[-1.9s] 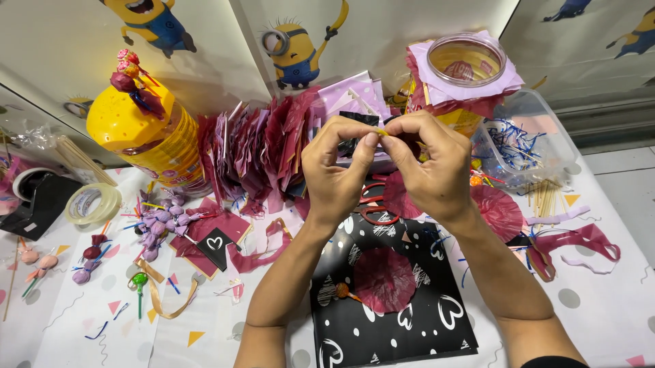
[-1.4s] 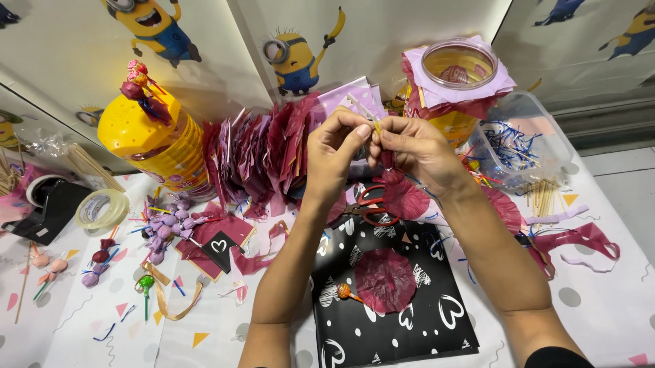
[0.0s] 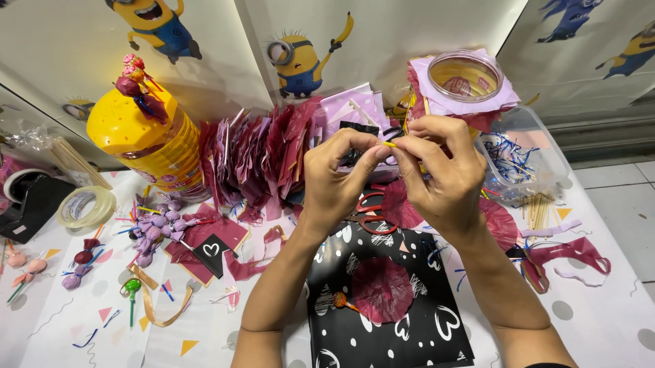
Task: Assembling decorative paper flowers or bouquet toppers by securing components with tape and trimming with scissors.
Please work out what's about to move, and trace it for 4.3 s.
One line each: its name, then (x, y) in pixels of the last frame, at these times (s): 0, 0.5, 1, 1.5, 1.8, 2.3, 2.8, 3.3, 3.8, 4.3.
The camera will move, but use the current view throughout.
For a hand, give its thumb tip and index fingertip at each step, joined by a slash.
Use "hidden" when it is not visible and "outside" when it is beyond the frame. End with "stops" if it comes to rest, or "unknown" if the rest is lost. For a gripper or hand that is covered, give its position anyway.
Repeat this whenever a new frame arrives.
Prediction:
maroon-wrapped lollipop with yellow stick: (401, 151) (417, 178) (420, 160) (422, 158) (408, 179) (405, 170) (399, 174) (409, 163) (404, 163) (398, 175)
left hand: (386, 148)/(384, 150) (382, 152)/(381, 153) (384, 164)/(382, 162) (384, 163)/(382, 163) (368, 146)/(368, 146) (332, 170)/(352, 125) (384, 156)/(384, 152) (384, 151)/(380, 148) (389, 161)/(389, 150) (375, 155)/(378, 151)
right hand: (397, 142)/(397, 142) (406, 150)/(400, 169) (388, 152)/(400, 152) (401, 147)/(403, 155) (396, 157)/(392, 167) (392, 150)/(386, 160) (387, 171)/(385, 170) (385, 153)/(393, 152) (393, 153)/(397, 153) (387, 156)/(384, 172)

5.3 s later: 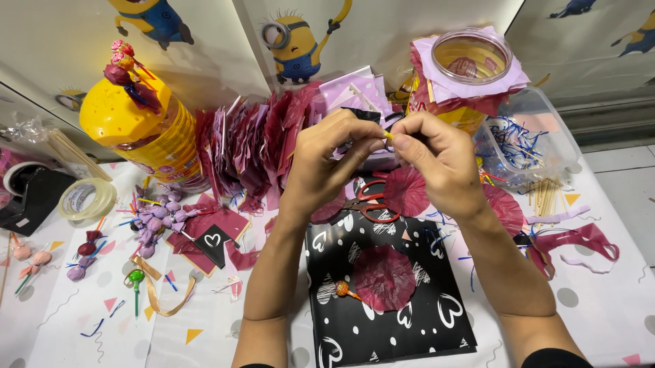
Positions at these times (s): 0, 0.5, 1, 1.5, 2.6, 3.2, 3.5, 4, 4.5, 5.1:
maroon-wrapped lollipop with yellow stick: (404, 141) (485, 109) (422, 139) (455, 122) (526, 81) (491, 88) (509, 75) (418, 146) (422, 163) (394, 173)
left hand: (382, 138)/(388, 133) (383, 144)/(370, 137) (385, 148)/(385, 144) (380, 140)/(378, 122) (403, 136)/(404, 135) (432, 118)/(409, 107) (424, 119)/(415, 120) (391, 149)/(394, 128) (381, 154)/(387, 156) (379, 158)/(386, 159)
right hand: (398, 133)/(393, 144) (457, 121)/(464, 116) (391, 146)/(391, 149) (416, 126)/(415, 125) (487, 73)/(487, 69) (471, 84)/(469, 73) (494, 66)/(488, 61) (405, 162)/(403, 115) (407, 165)/(402, 159) (391, 173)/(382, 182)

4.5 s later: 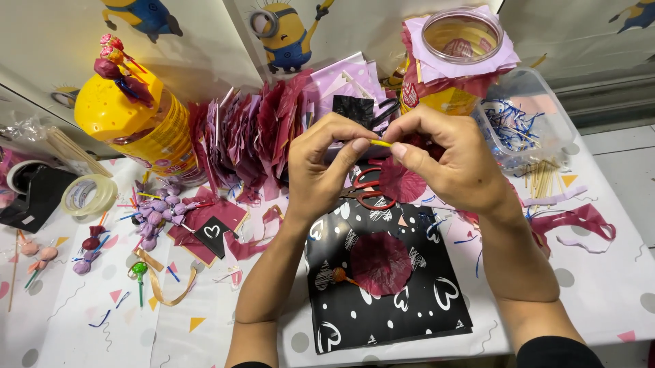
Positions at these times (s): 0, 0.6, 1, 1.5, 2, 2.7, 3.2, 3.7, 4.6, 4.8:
maroon-wrapped lollipop with yellow stick: (407, 145) (380, 156) (381, 152) (390, 151) (390, 154) (391, 154) (390, 152) (385, 148) (389, 164) (385, 160)
left hand: (366, 137)/(372, 139) (363, 140)/(370, 142) (366, 140)/(368, 133) (365, 141)/(368, 140) (364, 142)/(366, 144) (363, 143)/(368, 145) (364, 140)/(366, 142) (364, 138)/(370, 140) (356, 147)/(360, 155) (353, 144)/(356, 150)
right hand: (393, 148)/(388, 142) (377, 156)/(369, 165) (378, 147)/(370, 153) (380, 141)/(369, 145) (381, 144)/(367, 152) (380, 143)/(368, 153) (378, 145)/(369, 155) (382, 148)/(371, 156) (372, 156)/(372, 167) (371, 155)/(356, 159)

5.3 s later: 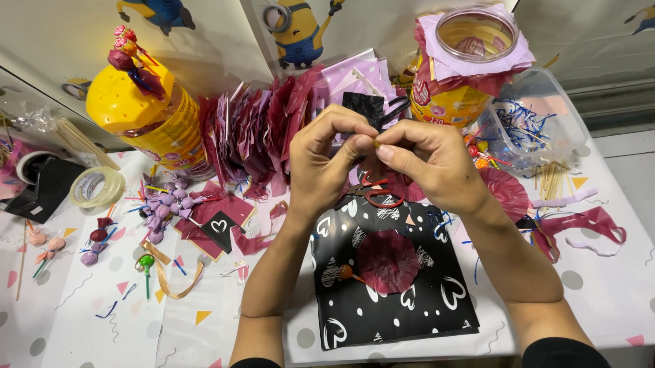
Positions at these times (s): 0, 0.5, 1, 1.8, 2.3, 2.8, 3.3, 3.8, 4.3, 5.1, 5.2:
maroon-wrapped lollipop with yellow stick: (389, 153) (391, 164) (389, 164) (403, 144) (384, 153) (387, 149) (392, 150) (395, 150) (418, 124) (404, 122) (412, 107)
left hand: (372, 136)/(373, 132) (369, 131)/(370, 139) (366, 138)/(370, 145) (375, 129)/(375, 123) (362, 119)/(366, 124) (371, 124)/(370, 122) (375, 124)/(377, 127) (370, 122)/(374, 130) (357, 112)/(358, 111) (324, 108)/(315, 92) (327, 107)/(327, 102)
right hand: (381, 149)/(369, 151) (377, 147)/(376, 159) (379, 150)/(386, 164) (381, 132)/(379, 136) (374, 147)/(362, 152) (384, 132)/(383, 155) (386, 134)/(398, 163) (384, 133)/(401, 166) (388, 128)/(385, 117) (386, 121)/(386, 121) (392, 109)/(394, 113)

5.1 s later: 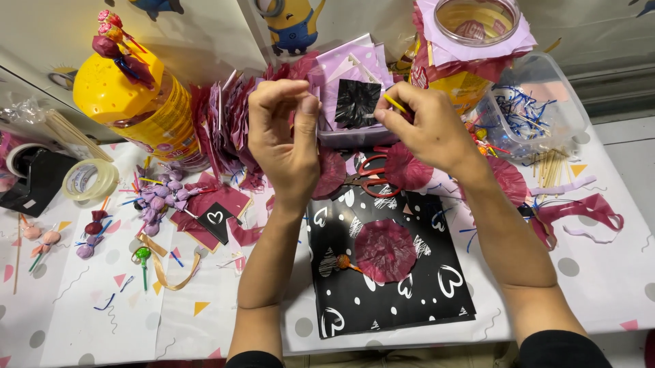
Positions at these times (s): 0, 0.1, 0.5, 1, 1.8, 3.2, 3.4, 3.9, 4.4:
maroon-wrapped lollipop with yellow stick: (401, 109) (410, 93) (499, 60) (570, 58) (526, 80) (439, 92) (398, 96) (367, 100) (437, 48)
left hand: (318, 94)/(308, 78) (321, 94)/(321, 88) (366, 97)/(369, 105) (368, 110)/(369, 111) (368, 119)/(369, 120) (415, 135)/(404, 89) (392, 116)/(386, 95) (374, 106)/(347, 67) (431, 151)/(429, 141)
right hand: (383, 109)/(383, 108) (390, 96)/(392, 99) (476, 62)/(477, 65) (554, 59)/(556, 63) (505, 90)/(517, 96) (460, 61)/(441, 73) (414, 76)/(398, 77) (384, 101)/(385, 92) (447, 58)/(422, 61)

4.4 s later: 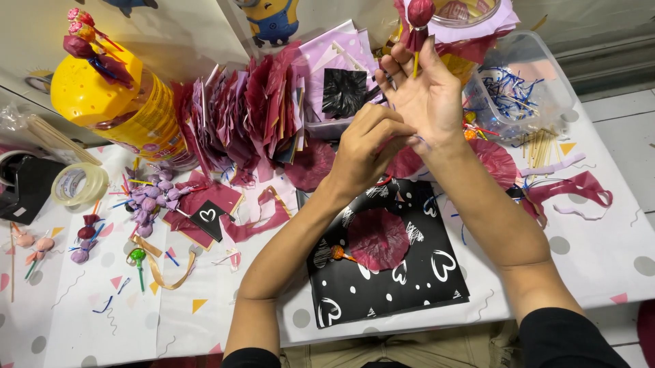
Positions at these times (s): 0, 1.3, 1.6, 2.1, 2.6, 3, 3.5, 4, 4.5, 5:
maroon-wrapped lollipop with yellow stick: (418, 33) (341, 163) (347, 172) (106, 216) (112, 217) (118, 219) stops
maroon crinkled paper circle: (312, 166) (312, 166) (312, 166) (312, 166) (312, 166) (310, 163) (358, 158) (364, 166) (352, 159) (354, 160)
left hand: (416, 140)/(413, 130) (345, 175)/(337, 152) (339, 182)/(339, 167) (121, 214)/(104, 214) (129, 201)/(115, 188) (315, 188)/(318, 171) (336, 164)/(336, 157) (332, 162)/(336, 153) (342, 167)/(335, 141) (337, 171)/(330, 138)
right hand: (429, 43)/(404, 47) (347, 163)/(342, 149) (359, 170)/(354, 160) (358, 176)/(352, 174) (370, 161)/(363, 161) (361, 176)/(359, 172) (367, 168)/(373, 157) (391, 153)/(383, 159) (388, 149)/(371, 145) (385, 148)/(383, 133)

